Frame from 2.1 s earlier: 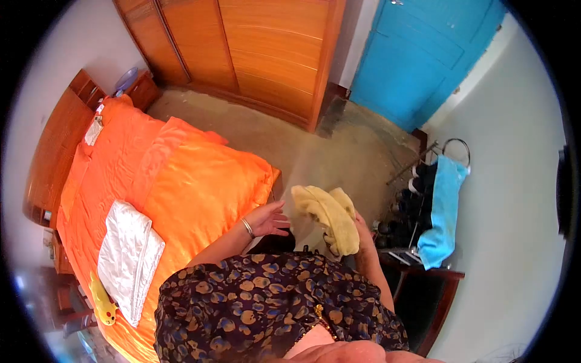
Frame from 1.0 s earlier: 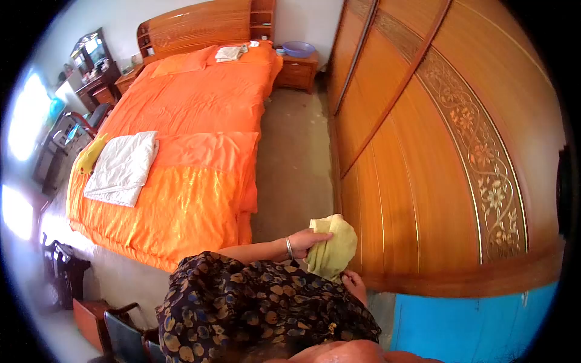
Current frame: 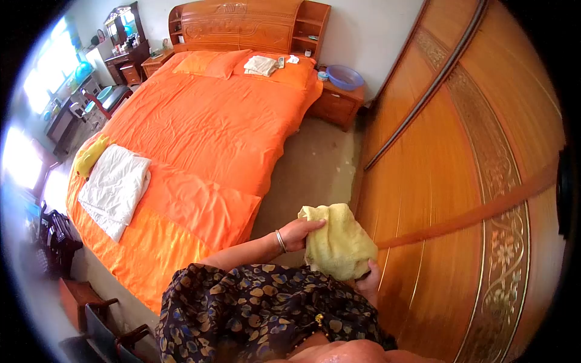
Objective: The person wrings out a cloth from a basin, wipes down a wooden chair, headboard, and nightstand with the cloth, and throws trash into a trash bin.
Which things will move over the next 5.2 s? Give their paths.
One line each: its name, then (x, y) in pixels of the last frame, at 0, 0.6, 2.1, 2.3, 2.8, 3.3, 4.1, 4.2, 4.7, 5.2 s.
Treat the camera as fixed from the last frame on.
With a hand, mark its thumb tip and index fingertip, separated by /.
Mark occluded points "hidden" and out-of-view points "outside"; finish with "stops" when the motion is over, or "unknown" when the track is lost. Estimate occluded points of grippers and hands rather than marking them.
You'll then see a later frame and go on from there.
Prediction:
yellow cloth: (338, 240) (358, 119) (333, 41) (320, 36) (287, 4) (284, 4) outside (279, 1) (286, 8) (262, 19)
left hand: (324, 219)/(333, 219) (323, 103)/(337, 103) (329, 40)/(334, 40) (319, 33)/(319, 33) (287, 3)/(287, 1) outside outside outside (289, 7)/(288, 4) (263, 14)/(259, 12)
right hand: (371, 258)/(361, 247) (387, 122)/(376, 121) (343, 35)/(340, 37) (340, 28)/(338, 28) (326, 8)/(330, 5) stops

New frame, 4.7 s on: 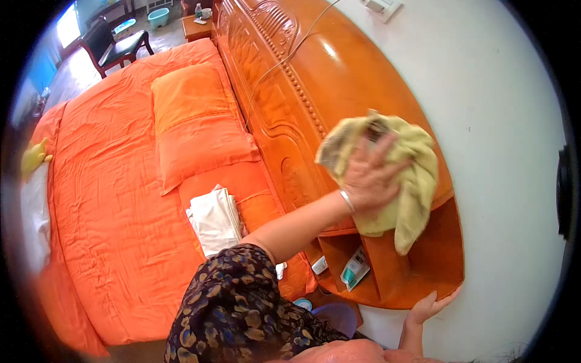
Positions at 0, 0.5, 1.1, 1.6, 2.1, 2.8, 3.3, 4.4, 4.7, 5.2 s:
yellow cloth: (386, 174) (298, 130) (360, 188) (441, 225) (398, 256) (394, 267) (398, 261) (397, 252) (401, 276) (392, 273)
left hand: (396, 181)/(406, 165) (318, 111)/(314, 96) (373, 173)/(366, 144) (454, 231)/(463, 221) (409, 269)/(421, 244) (410, 260)/(417, 246) (412, 260)/(417, 248) (405, 244)/(408, 230) (410, 276)/(414, 270) (401, 271)/(410, 264)
right hand: (438, 293)/(461, 285) (437, 290)/(459, 283) (437, 293)/(461, 286) (439, 293)/(463, 287) (439, 295)/(460, 289) (444, 226)/(445, 215) (448, 212)/(444, 207) (460, 282)/(467, 271) stops

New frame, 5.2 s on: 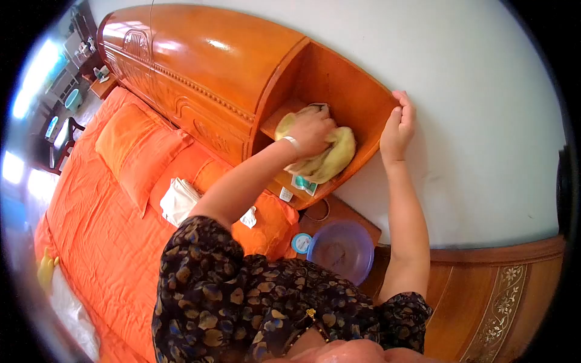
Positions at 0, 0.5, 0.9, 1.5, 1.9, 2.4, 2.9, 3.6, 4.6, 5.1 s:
yellow cloth: (320, 147) (309, 133) (294, 150) (332, 151) (311, 140) (389, 103) (345, 178) (229, 168) (227, 198) (240, 200)
white and green cotton swab packet: (304, 184) (304, 184) (304, 184) (304, 184) (304, 184) (304, 184) (304, 184) (304, 184) (278, 193) (320, 152)
left hand: (327, 140)/(332, 129) (309, 111)/(309, 103) (294, 137)/(290, 124) (342, 140)/(344, 132) (303, 111)/(301, 95) (390, 95)/(396, 82) (347, 191)/(354, 180) (220, 167)/(224, 156) (222, 192)/(227, 184) (235, 185)/(239, 175)
right hand: (399, 108)/(393, 94) (394, 112)/(386, 101) (396, 112)/(386, 102) (397, 112)/(388, 103) (402, 109)/(403, 98) (412, 123)/(409, 117) (390, 155)/(399, 146) (333, 218)/(330, 212) (290, 209)/(284, 210) (318, 181)/(306, 180)

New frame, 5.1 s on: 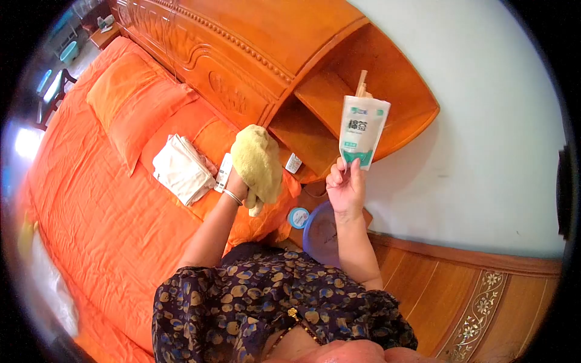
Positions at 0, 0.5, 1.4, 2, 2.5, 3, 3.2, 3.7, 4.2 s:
yellow cloth: (257, 165) (254, 167) (300, 151) (310, 151) (304, 138) (304, 139) (309, 139) (292, 144) (302, 132)
white and green cotton swab packet: (362, 130) (342, 103) stops
left hand: (255, 148)/(258, 137) (253, 149)/(256, 137) (307, 152)/(309, 137) (322, 156)/(328, 146) (313, 113)/(308, 101) (312, 132)/(315, 119) (324, 113)/(325, 104) (293, 136)/(288, 127) (328, 119)/(329, 111)
right hand: (359, 158)/(346, 154) (371, 121)/(351, 117) (399, 100)/(398, 101) (402, 101)/(400, 103) (403, 102)/(400, 103) (403, 102)/(401, 103) (403, 101)/(401, 103) (404, 103)/(402, 105) (407, 103)/(405, 102)

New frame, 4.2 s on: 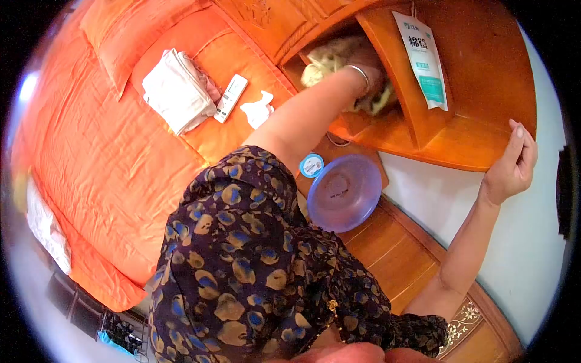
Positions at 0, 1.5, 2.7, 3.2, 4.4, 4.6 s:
yellow cloth: (345, 71) (358, 92) (343, 71) (361, 91) (314, 186) (308, 181)
left hand: (386, 68)/(389, 57) (385, 91)/(389, 76) (379, 67)/(371, 32) (408, 102)/(418, 81) (306, 175)/(318, 167) (305, 169)/(310, 164)
right hand: (518, 129)/(513, 123) (515, 127)/(509, 126) (515, 129)/(510, 125) (516, 127)/(510, 124) (318, 197)/(313, 182) (317, 193)/(314, 180)

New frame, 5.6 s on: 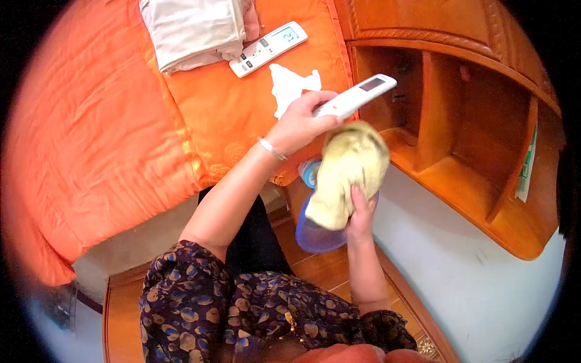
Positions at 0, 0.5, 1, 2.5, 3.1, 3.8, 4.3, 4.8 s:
yellow cloth: (347, 174) (369, 82) (377, 78) (351, 170) (362, 164) (377, 77) (393, 87) (403, 90)
white remote with dark screen: (356, 97) (274, 69) (282, 72) hidden (390, 82) (258, 68) (252, 81) (228, 84)
small clear packet with dark contents: hidden hidden hidden hidden (385, 108) (298, 87) (292, 100) (270, 110)
left hand: (337, 116)/(336, 99) (265, 98)/(264, 79) (271, 102)/(268, 80) (400, 107)/(402, 97) (369, 100)/(365, 81) (279, 95)/(265, 74) (274, 107)/(265, 84) (248, 116)/(240, 94)
right hand: (354, 185)/(357, 169) (363, 101)/(380, 79) (372, 82)/(374, 73) (359, 159)/(367, 143) (374, 168)/(379, 154) (370, 64)/(378, 56) (386, 73)/(392, 76) (378, 45)/(394, 40)

